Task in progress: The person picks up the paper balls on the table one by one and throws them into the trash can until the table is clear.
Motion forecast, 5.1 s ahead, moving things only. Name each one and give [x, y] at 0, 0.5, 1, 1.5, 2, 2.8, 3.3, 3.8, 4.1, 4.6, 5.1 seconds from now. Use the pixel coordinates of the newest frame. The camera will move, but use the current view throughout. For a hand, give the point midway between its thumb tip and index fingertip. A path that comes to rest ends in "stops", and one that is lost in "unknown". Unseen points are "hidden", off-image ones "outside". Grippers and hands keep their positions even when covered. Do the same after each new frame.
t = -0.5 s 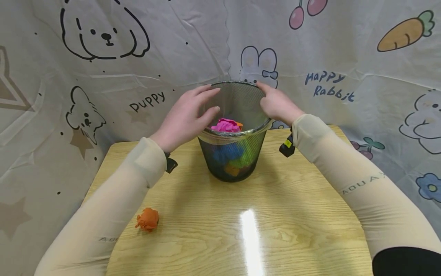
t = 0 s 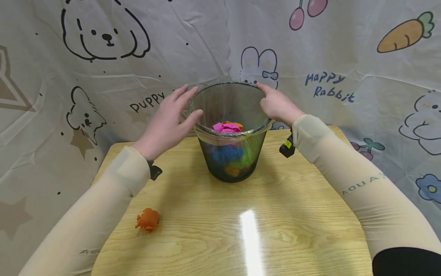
orange crumpled paper ball: [147, 220] [147, 220] [147, 220] [147, 220] [152, 219] [157, 216] [158, 201] [154, 185] [147, 173] [141, 154] [153, 128]
left hand: [196, 101] [173, 125] [168, 168] [161, 198] [158, 215] [160, 213] [160, 201] [158, 181] [152, 170] [147, 152] [158, 127]

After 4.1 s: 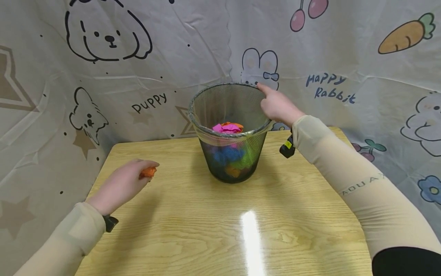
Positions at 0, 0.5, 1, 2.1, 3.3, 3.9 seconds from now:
orange crumpled paper ball: [148, 172] [142, 154] [154, 129] [203, 99] [228, 109] [228, 126]
left hand: [153, 170] [148, 152] [159, 128] [205, 100] [229, 110] [232, 104]

